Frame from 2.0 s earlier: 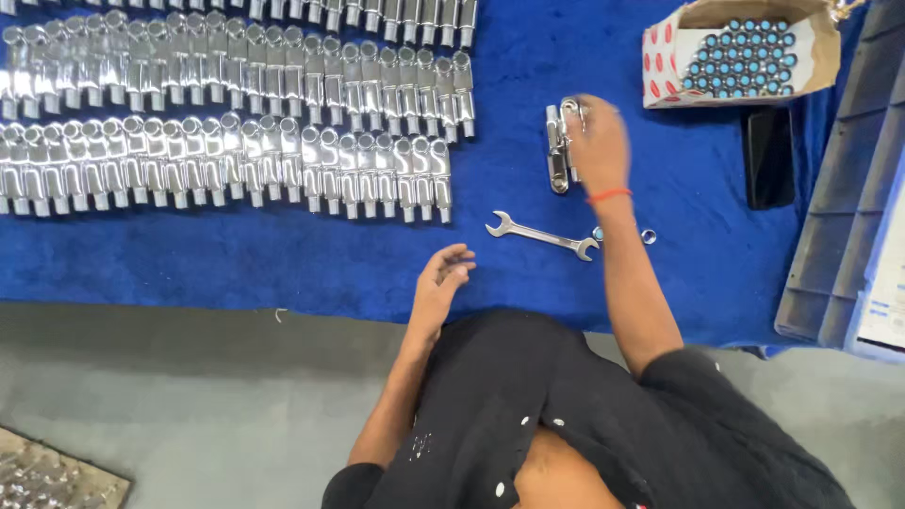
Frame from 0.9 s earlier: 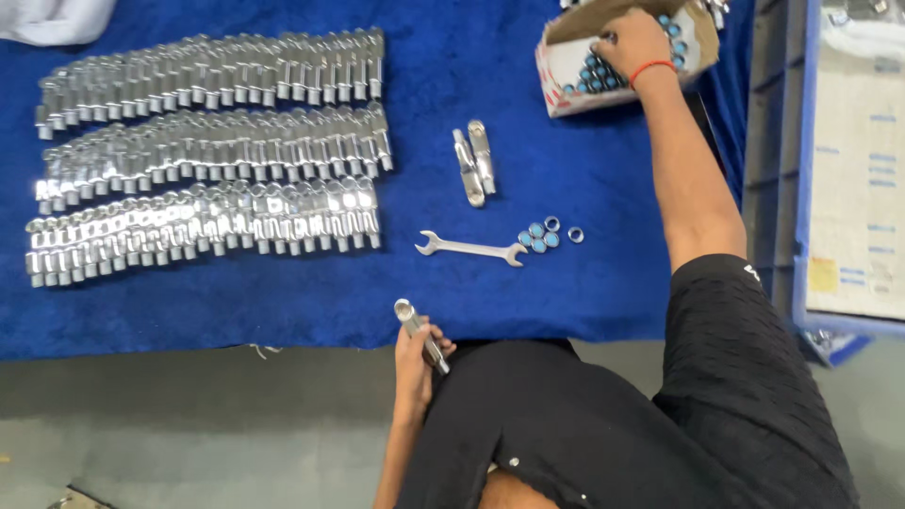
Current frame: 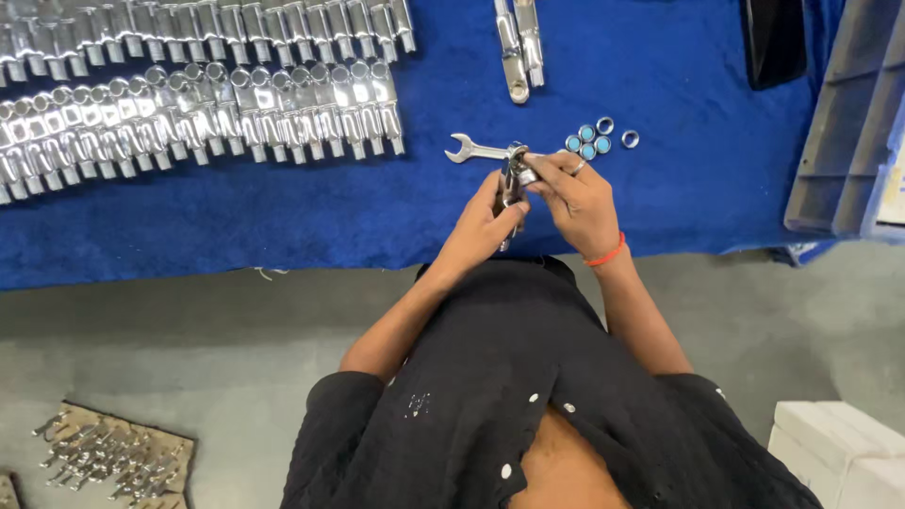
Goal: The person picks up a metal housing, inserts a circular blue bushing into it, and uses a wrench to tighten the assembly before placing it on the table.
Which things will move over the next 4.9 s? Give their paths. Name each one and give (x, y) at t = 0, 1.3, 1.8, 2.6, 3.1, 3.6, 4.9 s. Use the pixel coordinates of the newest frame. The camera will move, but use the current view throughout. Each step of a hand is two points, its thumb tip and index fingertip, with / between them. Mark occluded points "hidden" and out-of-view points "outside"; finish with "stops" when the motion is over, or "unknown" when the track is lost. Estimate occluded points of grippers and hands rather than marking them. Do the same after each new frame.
chrome metal housing: (511, 195) (527, 199) (522, 195) (530, 206) (531, 213) (502, 187) (512, 200)
steel open-end wrench: (495, 153) (495, 153) (495, 153) (495, 153) (495, 153) (495, 153) (613, 177)
left hand: (528, 205)/(523, 190) (547, 230)/(515, 172) (519, 222)/(513, 173) (545, 220)/(534, 166) (548, 217)/(536, 189) (498, 216)/(493, 167) (519, 225)/(518, 198)
right hand: (530, 184)/(527, 157) (540, 177)/(541, 173) (524, 160)/(536, 196) (545, 185)/(547, 158) (532, 161)/(532, 169) (506, 159)/(525, 188) (572, 196)/(591, 190)

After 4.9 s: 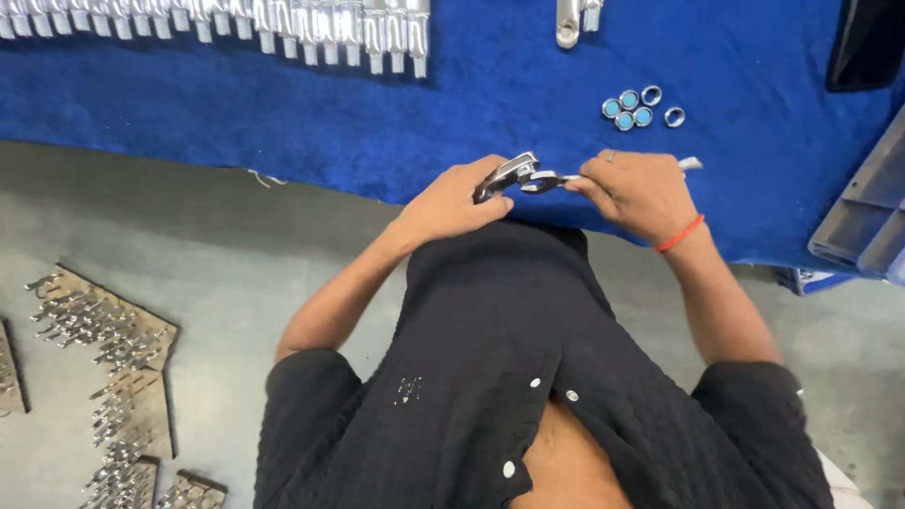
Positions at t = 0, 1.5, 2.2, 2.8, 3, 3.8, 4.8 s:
chrome metal housing: (505, 177) (553, 131) (530, 136) (544, 151) (516, 149) (495, 151) (404, 130)
steel open-end wrench: (608, 174) (698, 124) (603, 170) (691, 133) (595, 160) (586, 178) (536, 137)
round blue bushing with chrome rim: (527, 170) (565, 139) (553, 131) hidden hidden (514, 141) hidden
left hand: (505, 204)/(512, 176) (553, 167)/(526, 133) (562, 169)/(526, 146) (553, 180)/(517, 155) (534, 173)/(513, 155) (510, 173)/(502, 145) (408, 108)/(422, 110)
right hand: (568, 186)/(591, 184) (617, 142)/(673, 143) (582, 160)/(583, 171) (612, 158)/(655, 155) (572, 155)/(572, 163) (572, 157)/(578, 174) (497, 152)/(520, 97)

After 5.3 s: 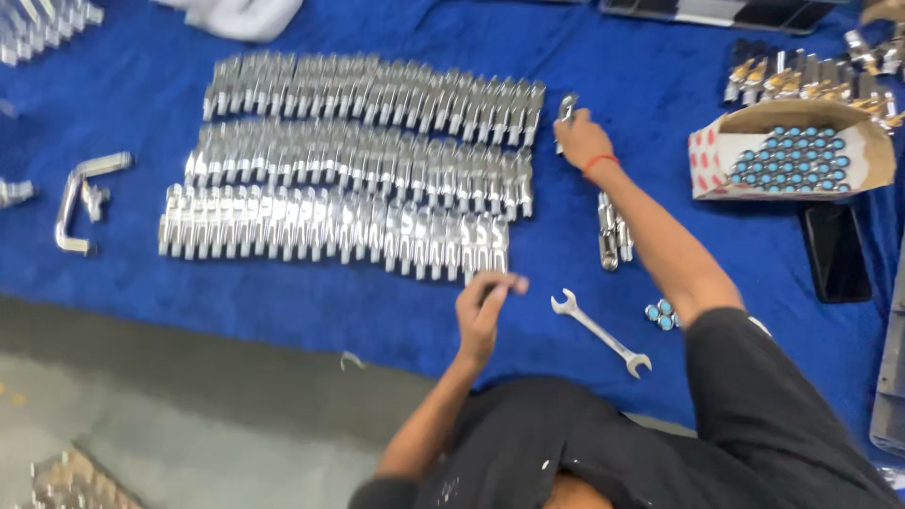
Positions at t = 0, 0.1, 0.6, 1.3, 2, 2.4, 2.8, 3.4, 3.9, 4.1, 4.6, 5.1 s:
chrome metal housing: (566, 120) (550, 104) (561, 123) stops
chrome metal housing: (622, 229) (622, 229) (621, 208) (592, 314) (584, 332) (538, 301) (545, 265) (602, 241) (599, 234) (606, 225) (609, 226) (627, 223)
round blue bushing with chrome rim: hidden hidden hidden hidden hidden (609, 289) (553, 282) (611, 248) (594, 231) (597, 230) (593, 228) (607, 232)
left hand: (502, 288)/(513, 283) (478, 303)/(485, 298) (501, 315)/(508, 309) (556, 300)/(560, 301) (561, 320)/(562, 315) (534, 287)/(538, 291) (526, 275)/(526, 267) (574, 247)/(591, 255) (575, 257)/(582, 230) (583, 258)/(582, 221) (580, 252)/(584, 225) (592, 260)/(594, 220)
right hand: (560, 118)/(578, 117) (547, 102)/(567, 103) (617, 214)/(621, 216) (754, 128)/(758, 122) (668, 131)/(667, 126) (595, 297)/(614, 254) (535, 294)/(561, 267) (618, 254)/(618, 238) (593, 241)/(600, 226) (598, 240)/(604, 224) (591, 236)/(599, 222) (603, 239)/(605, 227)

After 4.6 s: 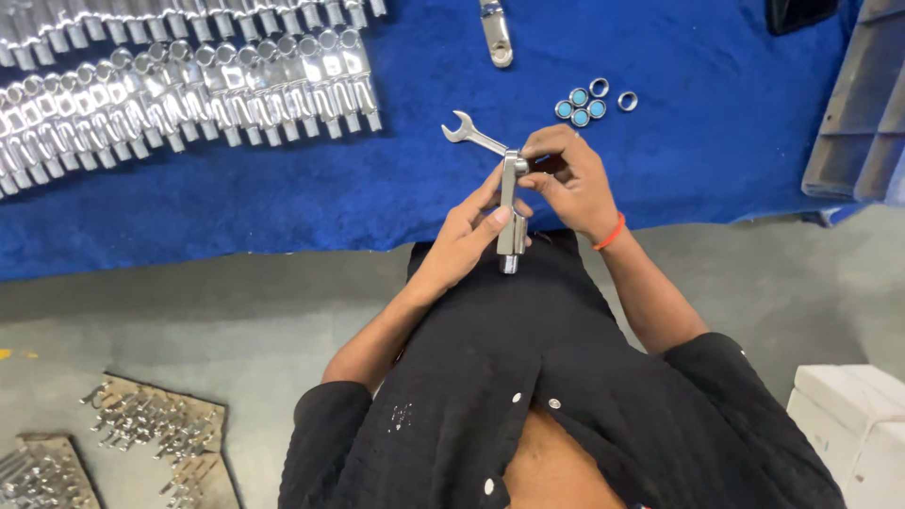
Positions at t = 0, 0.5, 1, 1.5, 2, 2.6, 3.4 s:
chrome metal housing: (512, 212) (525, 206) (528, 197) (548, 145) (526, 144) (510, 147) (491, 181)
round blue bushing with chrome rim: (522, 165) (544, 164) (546, 162) (539, 129) (533, 95) (515, 100) (495, 132)
left hand: (506, 211)/(513, 160) (525, 215)/(522, 155) (527, 210)/(523, 153) (549, 177)/(535, 115) (519, 139)/(527, 101) (499, 145)/(508, 105) (489, 168)/(492, 135)
right hand: (521, 179)/(529, 155) (539, 176)/(542, 154) (542, 172)/(548, 154) (569, 97)/(549, 128) outside outside (494, 140)/(497, 129)

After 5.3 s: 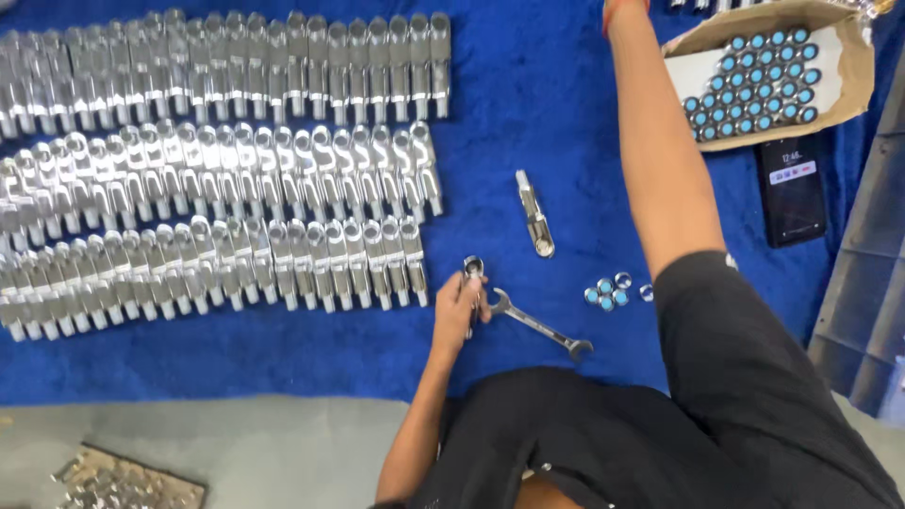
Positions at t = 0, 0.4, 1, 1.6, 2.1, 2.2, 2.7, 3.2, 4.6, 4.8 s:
chrome metal housing: (471, 293) (456, 301) (507, 304) (518, 319) (533, 322) (531, 322) (528, 316) (522, 328) (513, 325) (521, 321)
round blue bushing with chrome rim: hidden hidden (546, 306) (575, 333) (568, 331) (563, 333) (563, 325) (556, 329) (540, 321) (547, 313)
left hand: (476, 280)/(484, 284) (469, 292)/(469, 287) (531, 308)/(524, 298) (546, 320)/(538, 314) (556, 331)/(552, 320) (555, 332)/(550, 320) (553, 327)/(546, 315) (551, 337)/(546, 324) (529, 314)/(533, 306) (537, 310)/(540, 303)

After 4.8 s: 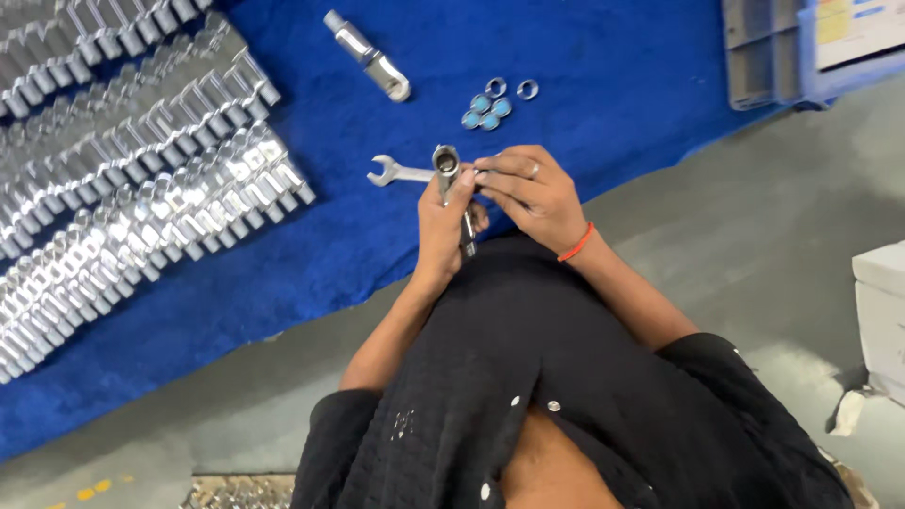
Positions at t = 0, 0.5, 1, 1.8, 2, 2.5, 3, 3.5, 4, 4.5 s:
chrome metal housing: (455, 198) (485, 193) (497, 194) (500, 198) (497, 200) (491, 211) (499, 208) (461, 135) (478, 160) (469, 194)
round blue bushing with chrome rim: (477, 174) (503, 171) (497, 146) (508, 148) (505, 149) (481, 161) (502, 156) hidden hidden hidden
left hand: (467, 176)/(474, 173) (499, 173)/(506, 163) (477, 176)/(501, 153) (497, 197)/(482, 145) (493, 195)/(482, 146) (474, 200)/(483, 157) (502, 211)/(478, 162) (480, 163)/(446, 117) (463, 144)/(473, 139) (445, 178)/(459, 159)
right hand: (486, 192)/(482, 175) (518, 182)/(512, 150) (507, 159)/(501, 131) (513, 169)/(512, 136) (506, 159)/(505, 138) (490, 172)/(482, 159) (508, 163)/(510, 147) (473, 76)/(474, 106) (450, 98)/(466, 118) (454, 158)/(440, 140)

